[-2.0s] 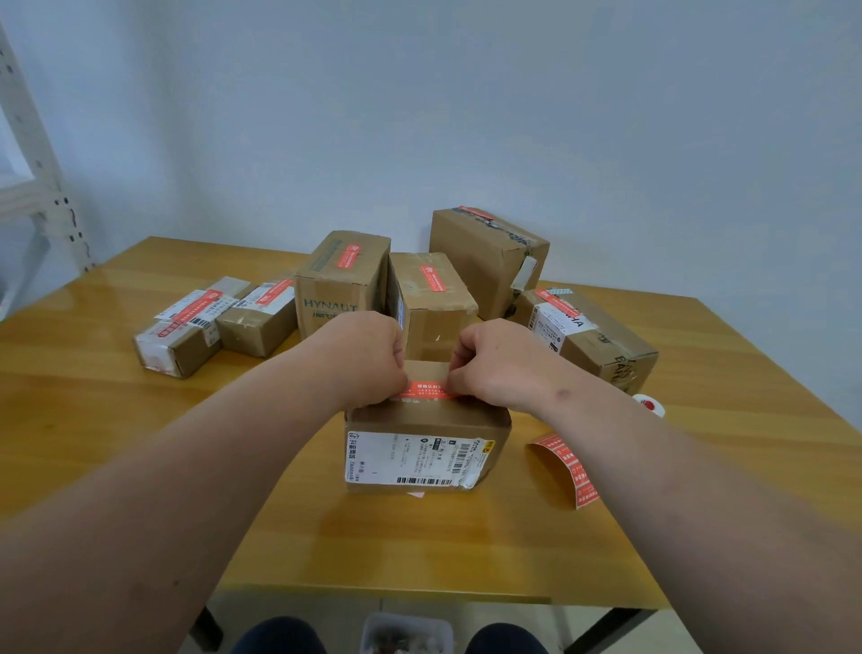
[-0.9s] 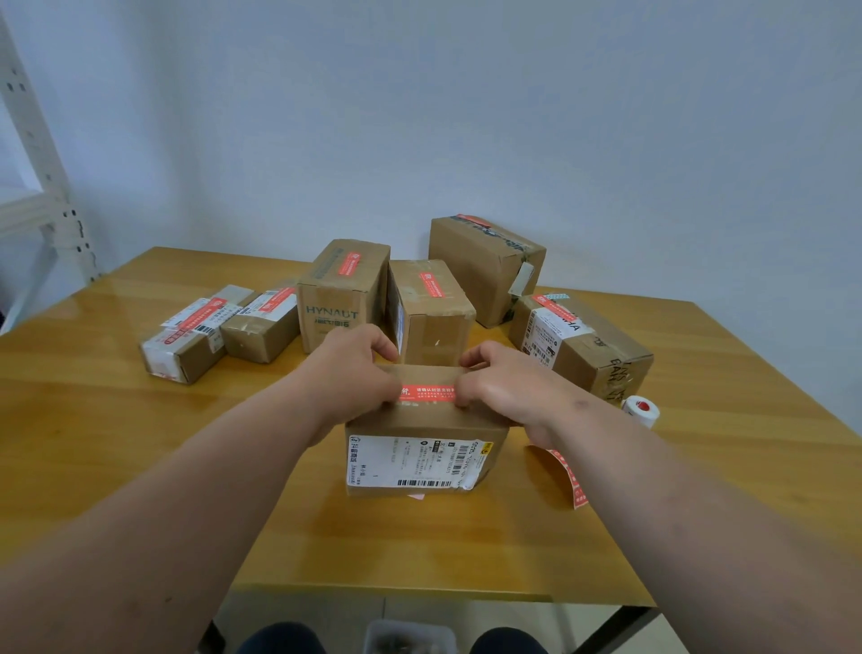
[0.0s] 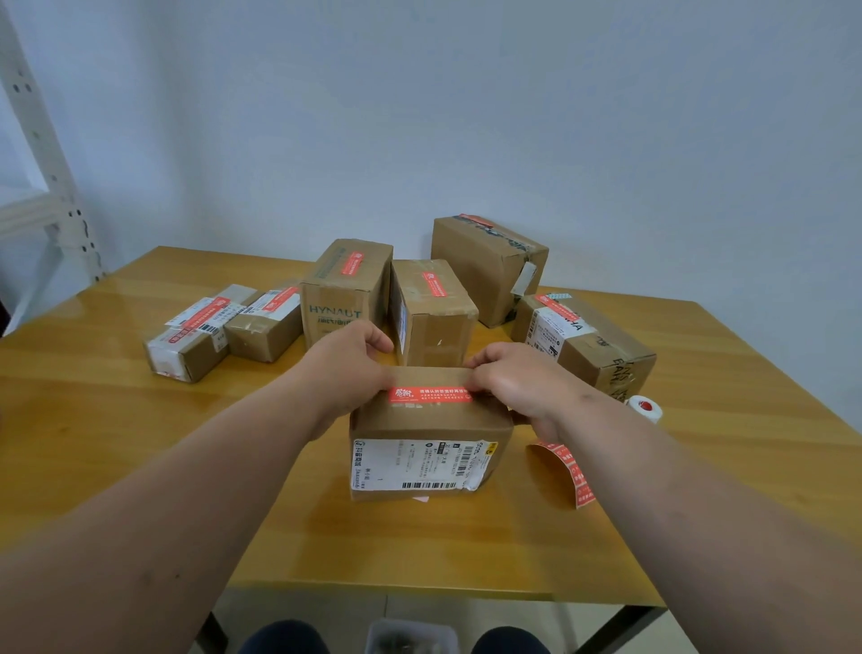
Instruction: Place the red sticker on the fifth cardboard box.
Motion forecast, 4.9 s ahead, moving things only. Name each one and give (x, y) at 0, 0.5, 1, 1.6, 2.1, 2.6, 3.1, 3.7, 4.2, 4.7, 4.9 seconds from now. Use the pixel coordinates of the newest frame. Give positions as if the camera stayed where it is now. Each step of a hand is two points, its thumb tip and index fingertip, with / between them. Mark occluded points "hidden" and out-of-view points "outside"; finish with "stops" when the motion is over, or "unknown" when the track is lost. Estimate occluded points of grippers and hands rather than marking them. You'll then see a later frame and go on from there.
cardboard box with white and yellow shipping label: (430, 433) (425, 435) (425, 438) (425, 439) (415, 431) (403, 419) (421, 442) (446, 458) (451, 450) (444, 444) (445, 445)
red sticker: (430, 395) (432, 397) (427, 399) (426, 398) (416, 379) hidden hidden hidden hidden hidden hidden
red sticker: hidden hidden hidden hidden hidden (365, 418) (371, 423) (443, 449) (475, 438) (480, 424) (485, 418)
left hand: (396, 371)/(397, 343) (436, 370)/(394, 365) (416, 370)/(397, 348) (376, 395)/(396, 353) (392, 439)/(393, 358) (361, 333)/(363, 394) (414, 381)/(408, 392) (398, 401)/(385, 354) (413, 447)/(416, 376) (427, 455)/(405, 365) (426, 454)/(413, 372)
right hand: (464, 377)/(456, 372) (423, 366)/(436, 377) (435, 375)/(441, 382) (461, 410)/(441, 367) (450, 420)/(444, 351) (462, 343)/(452, 386) (466, 355)/(480, 416) (451, 409)/(446, 342) (447, 382)/(455, 387) (454, 433)/(468, 435) (457, 424)/(469, 430)

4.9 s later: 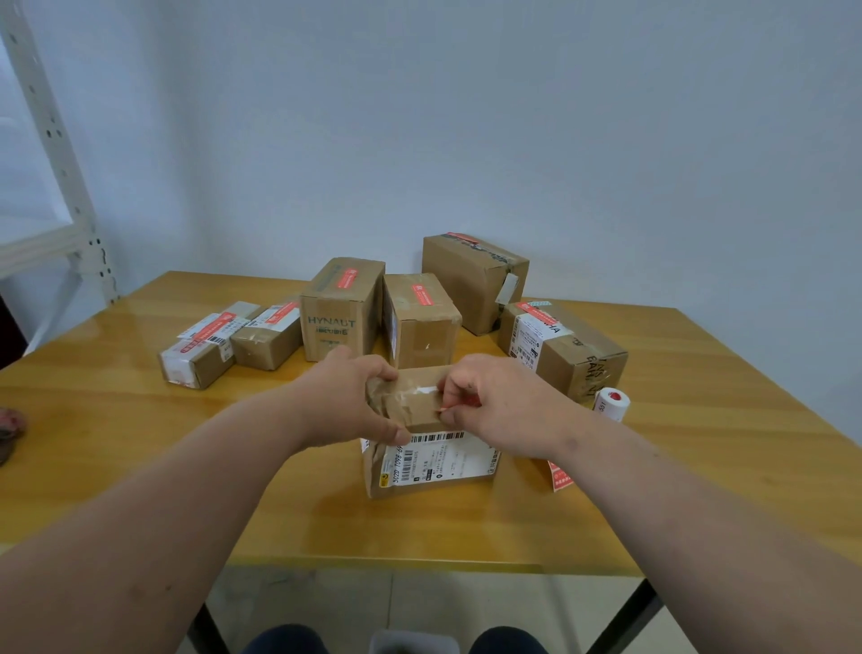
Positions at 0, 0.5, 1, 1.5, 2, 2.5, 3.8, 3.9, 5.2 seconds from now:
red sticker: (462, 403) (486, 367) (503, 337) (443, 345) (427, 349) (435, 358) (438, 386) stops
left hand: (412, 438)/(400, 369) (414, 434)/(401, 364) (414, 434)/(401, 363) (425, 321)/(428, 355) (408, 345)/(406, 360) (406, 350)/(398, 366) (408, 370)/(397, 387) stops
right hand: (438, 410)/(448, 414) (478, 337)/(482, 349) (508, 310)/(510, 320) (432, 342)/(444, 350) (441, 342)/(457, 326) (460, 347)/(465, 339) (465, 364)/(457, 368) (466, 364)/(456, 369) (462, 365)/(461, 355)

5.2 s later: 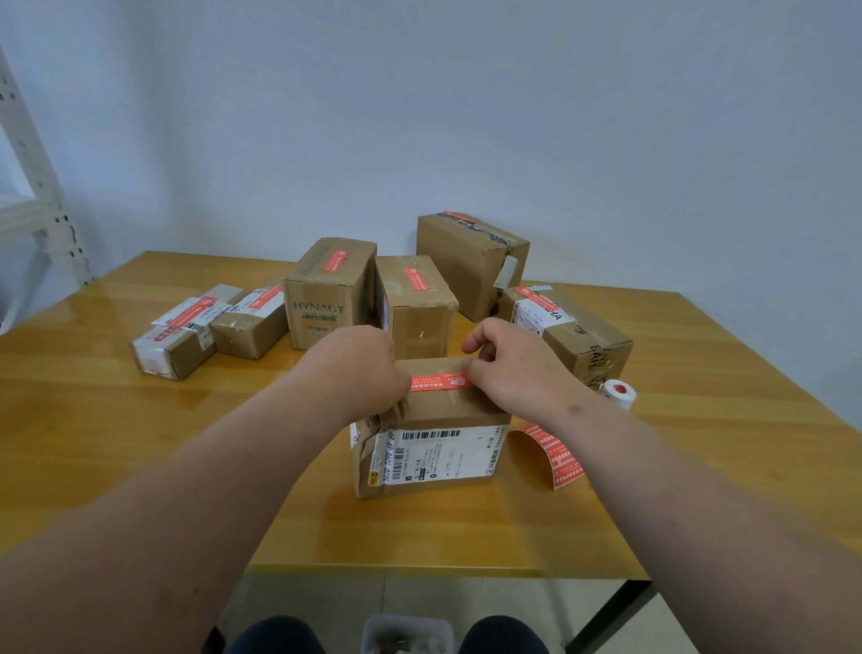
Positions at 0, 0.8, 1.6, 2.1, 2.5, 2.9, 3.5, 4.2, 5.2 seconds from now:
cardboard box with white and yellow shipping label: (430, 426) (430, 426) (427, 429) (428, 430) (428, 431) (428, 432) (427, 437) (383, 392) (347, 327)
red sticker: (434, 382) (432, 383) (426, 390) (430, 389) (433, 390) (432, 391) (424, 396) (387, 350) (344, 301)
cardboard box marked HYNAUT: (330, 290) (330, 290) (330, 290) (330, 290) (330, 290) (330, 290) (330, 290) (330, 290) (329, 261)
plain taped cardboard box with red sticker: (416, 306) (416, 306) (416, 306) (416, 306) (416, 306) (416, 306) (416, 306) (416, 306) (411, 269)
left hand: (401, 367)/(387, 379) (402, 370)/(386, 369) (429, 384)/(404, 356) (425, 385)/(408, 358) (407, 374)/(410, 361) (398, 373)/(408, 364) (392, 392)/(400, 357) (357, 359)/(330, 320) (340, 331)/(328, 306)
right hand: (459, 357)/(458, 347) (460, 366)/(458, 350) (419, 381)/(450, 343) (437, 388)/(445, 355) (462, 369)/(449, 356) (474, 366)/(450, 353) (447, 403)/(437, 362) (375, 400)/(412, 325) (382, 309)/(378, 295)

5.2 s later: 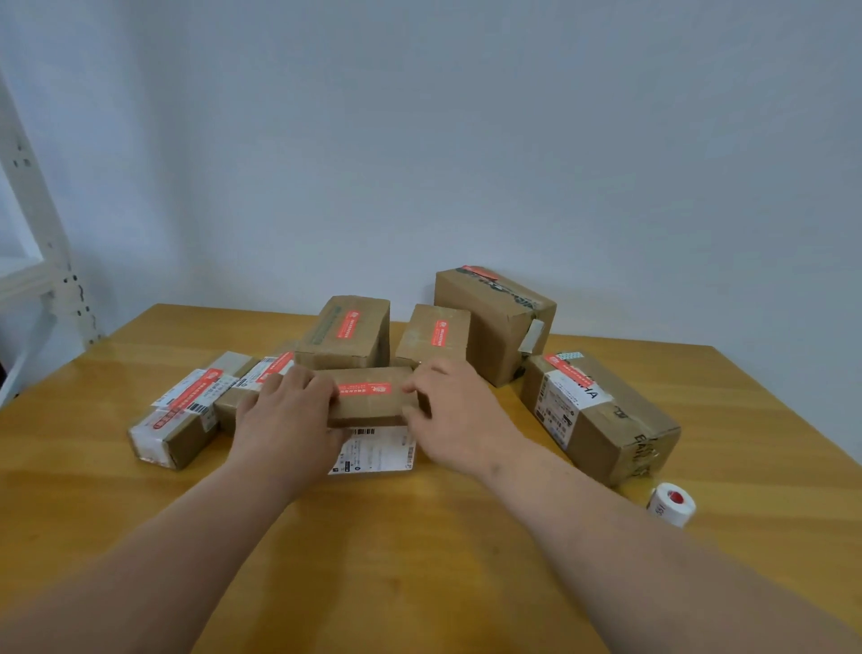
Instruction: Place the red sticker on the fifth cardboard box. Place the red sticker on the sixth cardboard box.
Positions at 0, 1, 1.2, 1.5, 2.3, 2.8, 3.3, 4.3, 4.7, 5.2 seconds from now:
cardboard box with white and yellow shipping label: (364, 419) (355, 394) (353, 390) (349, 398) stops
cardboard box marked BAHA: (598, 417) (520, 432) (497, 452) (477, 494) (467, 512) (467, 510) (468, 510) (459, 514) stops
red sticker: (361, 388) (359, 361) (353, 362) stops
red sticker: (570, 371) (492, 395) (456, 427) (432, 469) (429, 486) (431, 489) (423, 489) (406, 487) (391, 496) (392, 497)
cardboard box marked HYNAUT: (345, 342) (341, 325) stops
left hand: (355, 422)/(343, 392) (379, 401)/(364, 360) (423, 410)/(404, 364) (444, 502)/(435, 443) (428, 497)/(413, 478) (426, 493)/(420, 476) (408, 464)/(410, 470) (333, 464)/(391, 448) (338, 460)/(391, 451) (342, 456)/(387, 452)
right hand: (403, 402)/(398, 381) (525, 458)/(526, 370) (517, 485)/(489, 385) (498, 525)/(453, 420) (469, 490)/(440, 433) (469, 491)/(441, 435) (468, 491)/(440, 435) (389, 495)/(382, 469) (385, 485)/(386, 485) (397, 481)/(395, 499)

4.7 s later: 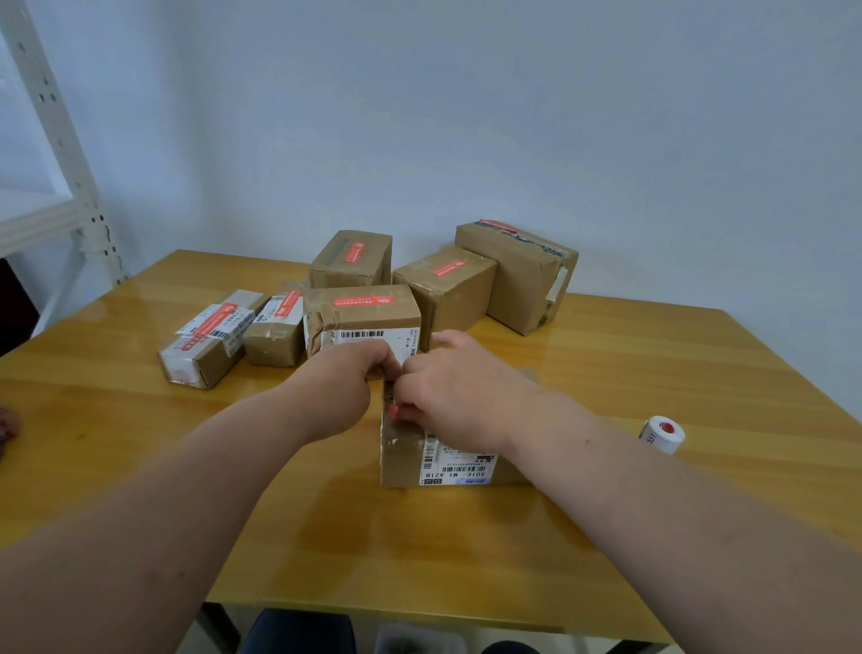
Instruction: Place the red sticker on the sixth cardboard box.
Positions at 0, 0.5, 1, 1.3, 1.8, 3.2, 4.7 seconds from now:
red sticker: (400, 410) (400, 410) (400, 411) (400, 411) hidden (451, 340) (463, 379)
left hand: (351, 380)/(401, 373) (355, 378)/(397, 375) (358, 378)/(397, 376) (355, 380)/(400, 375) (357, 378)/(399, 374) (436, 305)/(439, 358) (431, 370)/(416, 393)
right hand: (395, 399)/(395, 403) (405, 399)/(403, 417) (409, 404)/(407, 409) (400, 405)/(413, 408) (400, 395)/(399, 394) (465, 324)/(466, 346) (494, 355)/(499, 376)

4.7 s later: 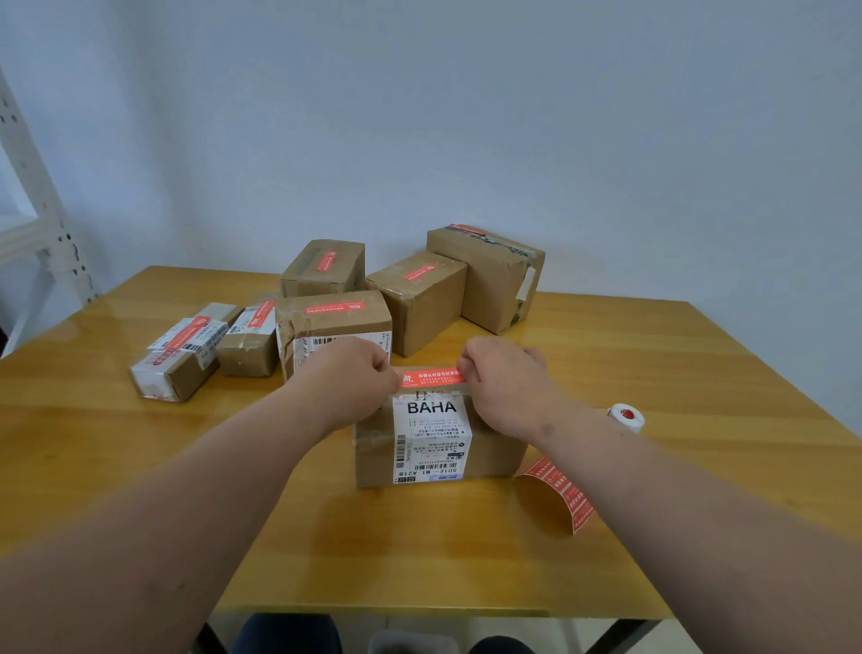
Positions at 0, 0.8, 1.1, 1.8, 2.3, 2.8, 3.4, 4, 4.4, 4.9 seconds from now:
red sticker: (431, 378) (432, 394) (431, 396) (432, 397) (430, 399) (425, 401) (429, 400) (430, 400) (430, 400) (423, 407)
left hand: (399, 371)/(385, 394) (402, 378)/(391, 395) (404, 379)/(389, 392) (409, 381)/(385, 360) (402, 393)/(390, 364) (424, 389)/(387, 367) (391, 381)/(387, 366) (401, 392)/(390, 363) (390, 396)/(388, 363) (358, 361)/(367, 389)
right hand: (460, 353)/(465, 373) (455, 371)/(467, 381) (454, 376)/(468, 384) (440, 383)/(471, 362) (450, 388)/(469, 362) (422, 391)/(467, 359) (458, 381)/(462, 362) (456, 399)/(459, 364) (467, 395)/(463, 360) (491, 348)/(498, 373)

